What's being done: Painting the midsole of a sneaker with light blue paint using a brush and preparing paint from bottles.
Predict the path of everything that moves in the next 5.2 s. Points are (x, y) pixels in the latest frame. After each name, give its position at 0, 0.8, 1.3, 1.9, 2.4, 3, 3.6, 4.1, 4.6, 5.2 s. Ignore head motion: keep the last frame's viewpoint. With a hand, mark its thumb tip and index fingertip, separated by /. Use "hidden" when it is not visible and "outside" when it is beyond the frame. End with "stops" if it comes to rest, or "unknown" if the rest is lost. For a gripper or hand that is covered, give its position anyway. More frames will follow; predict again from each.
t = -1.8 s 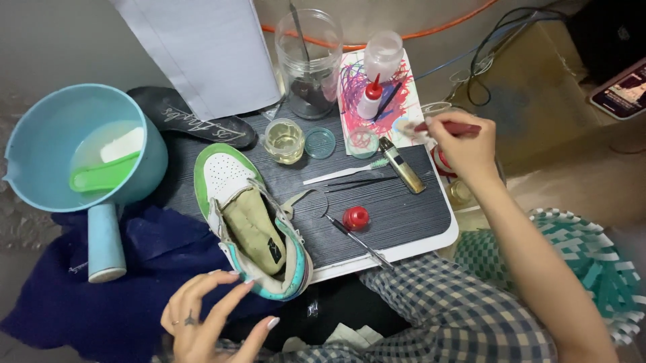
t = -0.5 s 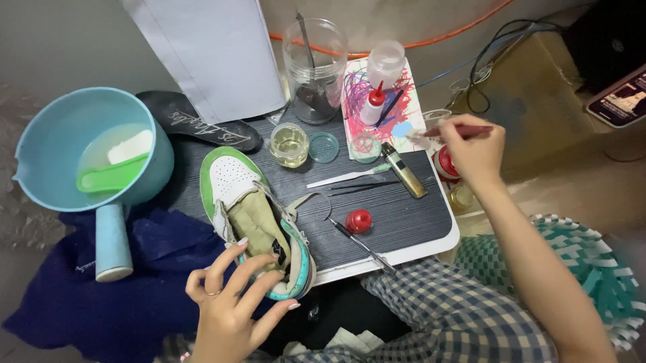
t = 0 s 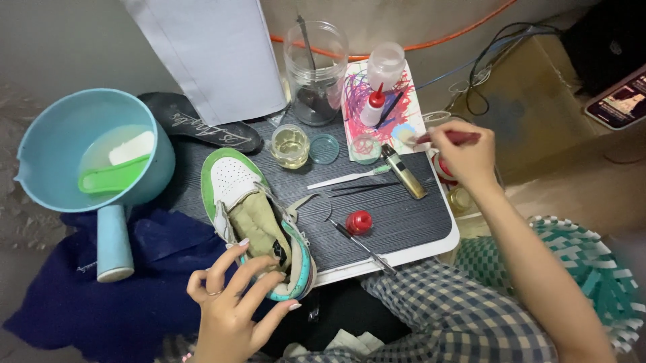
multicolored sneaker: (257, 224) (257, 224) (257, 224) (257, 224) (257, 224) (257, 224) (257, 224) (257, 227) (253, 238) (246, 275)
wide paintbrush with dark red handle: (442, 138) (445, 135) (463, 129) (452, 132) (444, 140) (445, 133) (467, 127) (471, 124) (529, 120) (535, 313)
left hand: (298, 301)/(283, 282) (298, 300)/(284, 283) (297, 300)/(284, 283) (297, 300)/(284, 282) (298, 299)/(285, 281) (297, 299)/(284, 282) (297, 298)/(284, 282) (302, 300)/(283, 281) (270, 286)/(256, 271) (230, 308)/(222, 289)
right hand: (438, 131)/(432, 132) (438, 131)/(431, 133) (462, 119)/(455, 127) (447, 127)/(442, 126) (436, 134)/(431, 136) (436, 130)/(432, 132) (465, 117)/(457, 126) (489, 114)/(476, 119) (550, 125)/(540, 118) (568, 329)/(558, 294)

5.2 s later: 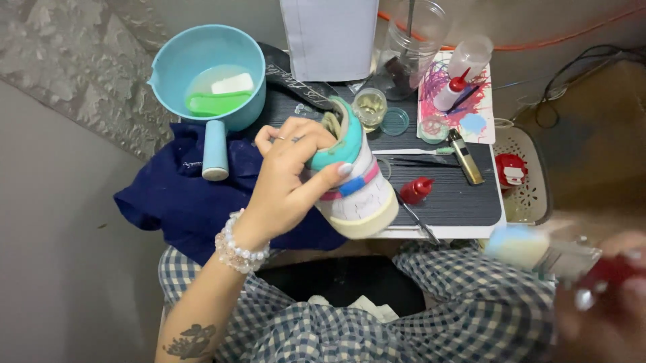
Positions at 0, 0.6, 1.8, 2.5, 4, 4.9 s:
multicolored sneaker: (345, 169) (365, 234) (365, 234) (364, 234) (368, 229) (394, 216)
wide paintbrush with dark red handle: (596, 267) (518, 298) (528, 302) (510, 310) (537, 305) (533, 323)
left hand: (346, 174)/(338, 164) (373, 248)/(364, 236) (369, 249)/(360, 236) (364, 250)/(357, 235) (370, 241)/(361, 226) (409, 227)/(393, 215)
right hand: (628, 283)/(625, 253) (498, 299)/(497, 277) (525, 301)/(522, 288) (491, 308)/(490, 293) (542, 314)/(537, 301) (509, 308)/(505, 305)

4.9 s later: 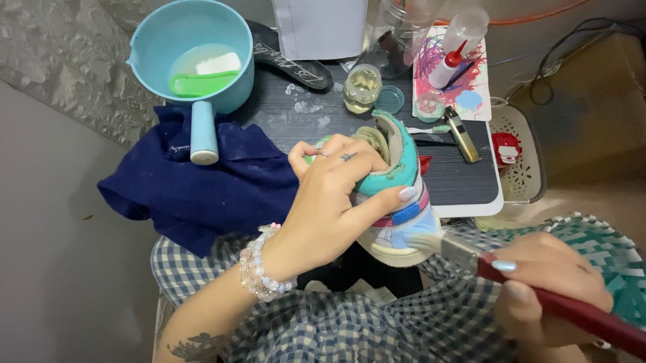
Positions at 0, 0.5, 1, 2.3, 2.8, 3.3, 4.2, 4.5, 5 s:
multicolored sneaker: (389, 192) (388, 190) (386, 192) (426, 183) (405, 163) (390, 154) (227, 189) (201, 209) (216, 212)
wide paintbrush with dark red handle: (530, 289) (525, 291) (537, 287) (608, 208) (620, 162) (585, 142) (371, 230) (326, 210) (341, 205)
left hand: (405, 200)/(388, 190) (397, 198)/(382, 189) (396, 198)/(381, 190) (502, 167)/(449, 171) (441, 124)/(401, 141) (444, 110)/(401, 129) (327, 116)/(282, 113) (274, 115)/(221, 120) (283, 129)/(228, 138)
right hand: (506, 276)/(502, 275) (497, 284)/(499, 270) (525, 289)/(503, 283) (645, 185)/(619, 215) outside/(624, 156) (601, 127)/(589, 135) (360, 227)/(359, 215) (312, 208)/(314, 203) (330, 204)/(336, 203)

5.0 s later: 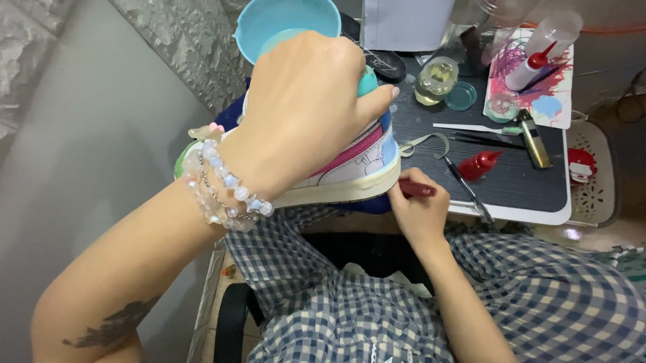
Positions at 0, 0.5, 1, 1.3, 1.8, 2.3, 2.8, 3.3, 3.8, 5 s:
multicolored sneaker: (308, 156) (344, 179) (400, 227) (401, 233) (412, 240) (406, 240) (392, 235) (387, 236) (382, 235) (398, 224)
wide paintbrush with dark red handle: (402, 187) (503, 216) (567, 317) (586, 284) (589, 286) (584, 300) (553, 302) (536, 306) (521, 314) (511, 348)
left hand: (384, 88)/(332, 90) (410, 126)/(356, 134) (458, 209)/(400, 208) (458, 221)/(409, 215) (438, 245)/(409, 230) (413, 257)/(380, 236) (393, 246)/(369, 228) (391, 258)/(360, 243) (380, 259)/(352, 244) (406, 256)/(381, 238)
right hand: (391, 184)/(396, 184) (486, 205)/(493, 197) (535, 306)/(538, 290) (570, 276)/(571, 269) (570, 284)/(571, 275) (567, 297)/(566, 288) (526, 295)/(530, 292) (503, 293)/(505, 289) (488, 303)/(490, 295) (476, 346)/(476, 346)

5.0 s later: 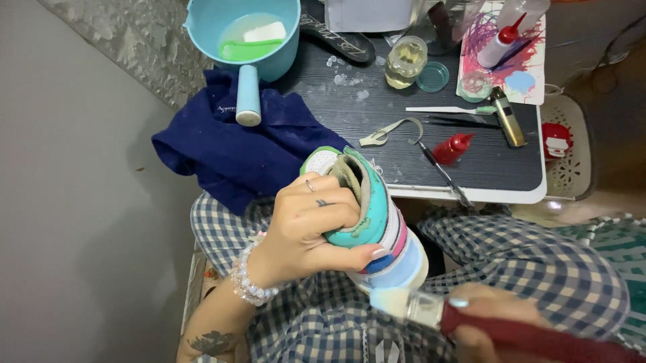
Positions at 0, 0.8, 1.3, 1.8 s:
multicolored sneaker: (369, 220) (386, 210) (410, 193) (415, 190)
wide paintbrush with dark red handle: (495, 331) (517, 323) (514, 308) (537, 303)
left hand: (380, 252)/(352, 236) (409, 224)/(374, 217) (452, 197)/(417, 193) (452, 193)/(416, 187)
right hand: (459, 332)/(461, 331) (501, 338)/(493, 324) (507, 317)/(510, 323) (538, 313)/(553, 308)

